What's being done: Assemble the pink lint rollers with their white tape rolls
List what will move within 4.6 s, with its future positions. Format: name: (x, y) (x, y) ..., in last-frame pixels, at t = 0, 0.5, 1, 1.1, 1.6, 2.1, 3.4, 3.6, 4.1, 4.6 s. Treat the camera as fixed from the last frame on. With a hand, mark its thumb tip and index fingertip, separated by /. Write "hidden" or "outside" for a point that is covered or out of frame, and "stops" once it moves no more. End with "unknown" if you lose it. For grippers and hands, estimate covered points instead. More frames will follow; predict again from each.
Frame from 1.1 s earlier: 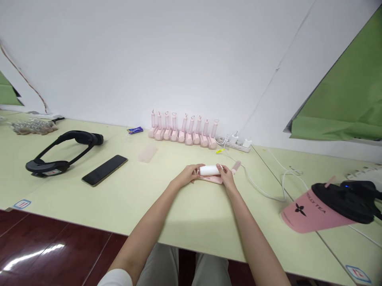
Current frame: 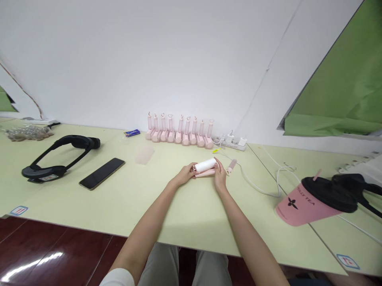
white tape roll: (205, 165) (202, 168) (208, 170) (210, 171) (208, 172) (210, 174) (208, 176) (208, 177) (193, 167) (183, 163)
pink roller frame: (205, 173) (203, 178) (206, 186) (208, 187) (206, 188) (209, 190) (209, 192) (210, 192) (199, 167) (189, 164)
pink roller handle: (232, 166) (232, 166) (232, 166) (232, 166) (232, 166) (232, 166) (232, 166) (232, 166) (232, 166) (198, 185)
left hand: (199, 173)/(199, 165) (209, 180)/(204, 155) (213, 183)/(208, 166) (215, 184)/(209, 166) (215, 181)/(208, 168) (217, 182)/(209, 168) (216, 181)/(206, 167) (218, 184)/(201, 165) (201, 166)/(195, 160) (187, 159)/(189, 158)
right hand: (217, 163)/(215, 158) (208, 166)/(206, 160) (213, 165)/(212, 166) (215, 165)/(214, 165) (215, 167)/(211, 166) (217, 167)/(213, 167) (214, 167)/(211, 167) (214, 165)/(210, 167) (224, 170)/(222, 167) (208, 177)/(204, 173)

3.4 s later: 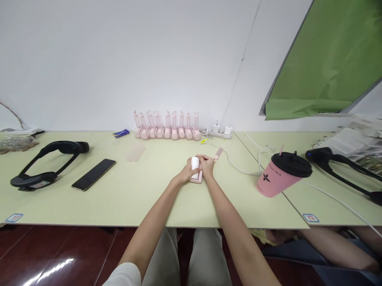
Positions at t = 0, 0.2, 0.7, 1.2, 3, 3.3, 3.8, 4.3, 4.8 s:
white tape roll: (195, 164) (195, 164) (181, 157) (172, 155) (169, 154) (175, 155) stops
pink roller frame: (196, 178) (198, 178) (187, 157) (177, 155) (173, 155) (180, 156) (184, 160) stops
pink roller handle: (218, 154) (218, 154) (218, 154) (188, 173) (191, 156) (193, 159) stops
left hand: (201, 168)/(193, 157) (203, 169)/(188, 155) (188, 155)/(183, 151) (175, 151)/(177, 150) (170, 148)/(172, 149) (179, 151)/(180, 153) (184, 154)/(183, 153) stops
right hand: (199, 155)/(197, 156) (200, 153)/(196, 156) (210, 158)/(208, 155) (195, 165)/(191, 162) (196, 159)/(193, 152) (196, 157)/(192, 157) (195, 165)/(197, 163) (200, 160)/(199, 163) (199, 159)/(200, 170)

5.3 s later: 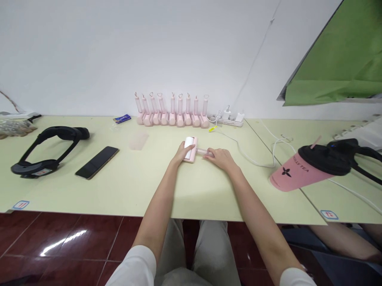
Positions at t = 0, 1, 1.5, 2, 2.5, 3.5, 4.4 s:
white tape roll: (189, 147) (191, 144) (196, 139) (195, 144) (192, 150) (197, 136) (194, 145)
pink roller frame: (194, 150) (197, 149) (202, 142) (200, 147) (197, 152) (201, 142) (200, 150)
pink roller handle: (204, 153) (206, 150) (209, 146) (208, 150) (205, 153) (211, 145) (208, 152)
translucent roller cover: (138, 141) (138, 141) (156, 144) (173, 148) (190, 151) (194, 141) (193, 149)
left hand: (194, 144)/(191, 143) (197, 143)/(192, 139) (147, 137)/(136, 130) unknown
right hand: (204, 156)/(208, 153) (204, 153)/(208, 148) (209, 150)/(211, 148) (208, 152)/(211, 151) (206, 155)/(208, 153) (212, 146)/(212, 144) (208, 154)/(209, 152)

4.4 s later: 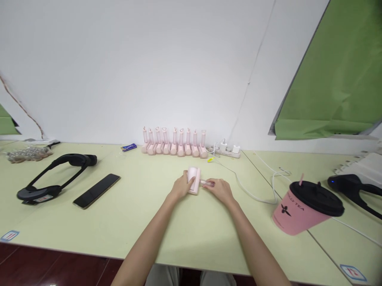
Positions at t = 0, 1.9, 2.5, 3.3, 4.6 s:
pink roller frame: (198, 181) (109, 164) (117, 159) stops
pink roller handle: (206, 184) (105, 151) (112, 148) stops
translucent roller cover: (191, 180) (115, 165) (122, 159) (120, 162) (120, 162)
pink roller frame: (145, 147) (145, 147) (145, 147) (147, 147) (195, 180)
pink roller handle: (145, 136) (145, 136) (145, 136) (145, 137) (203, 181)
left hand: (194, 177)/(189, 174) (111, 163)/(101, 164) (117, 158)/(104, 158) (145, 146)/(145, 145) (186, 172)/(188, 175)
right hand: (204, 185)/(206, 184) (207, 177)/(203, 177) (206, 177)/(203, 177) (207, 175)/(204, 178) (205, 183)/(203, 178)

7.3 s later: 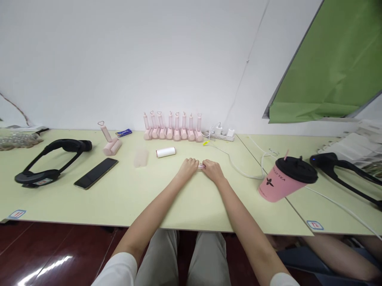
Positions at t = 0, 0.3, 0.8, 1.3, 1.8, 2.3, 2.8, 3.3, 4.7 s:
white tape roll: (166, 152) (166, 152) (166, 152) (162, 152) (197, 159) (203, 156) (191, 147) (196, 153) (213, 151)
pink roller frame: (196, 166) (194, 168) (191, 150) hidden hidden hidden hidden hidden hidden
pink roller handle: (201, 166) (199, 168) (219, 154) (204, 160) hidden hidden hidden hidden hidden
left hand: (196, 167)/(196, 167) (194, 169)/(193, 169) (193, 152)/(189, 155) (181, 153)/(180, 145) (197, 165)/(195, 154) (192, 159)/(191, 151) (182, 153)/(181, 145) (187, 156)/(188, 148) (204, 176)/(194, 178)
right hand: (204, 166)/(203, 167) (202, 169)/(203, 170) (215, 151)/(215, 157) (216, 155)/(212, 154) (199, 157)/(198, 150) (213, 152)/(210, 152) (199, 159)/(203, 148) (208, 156)/(207, 147) (217, 142)/(208, 149)

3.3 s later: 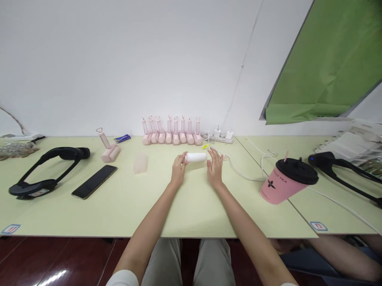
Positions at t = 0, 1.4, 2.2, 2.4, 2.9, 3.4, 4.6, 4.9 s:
white tape roll: (196, 157) (214, 155) (197, 167) (199, 166) (196, 165) stops
left hand: (188, 161)/(188, 152) (206, 181)/(196, 183) (191, 170)/(190, 160) (191, 169)/(190, 162) (189, 169)/(184, 160) (190, 169)/(192, 161) stops
right hand: (209, 160)/(207, 150) (217, 145)/(208, 152) (200, 165)/(199, 159) (205, 172)/(204, 161) (203, 172)/(204, 161) (203, 170)/(203, 167) (202, 173)/(203, 165) (203, 172)/(203, 164)

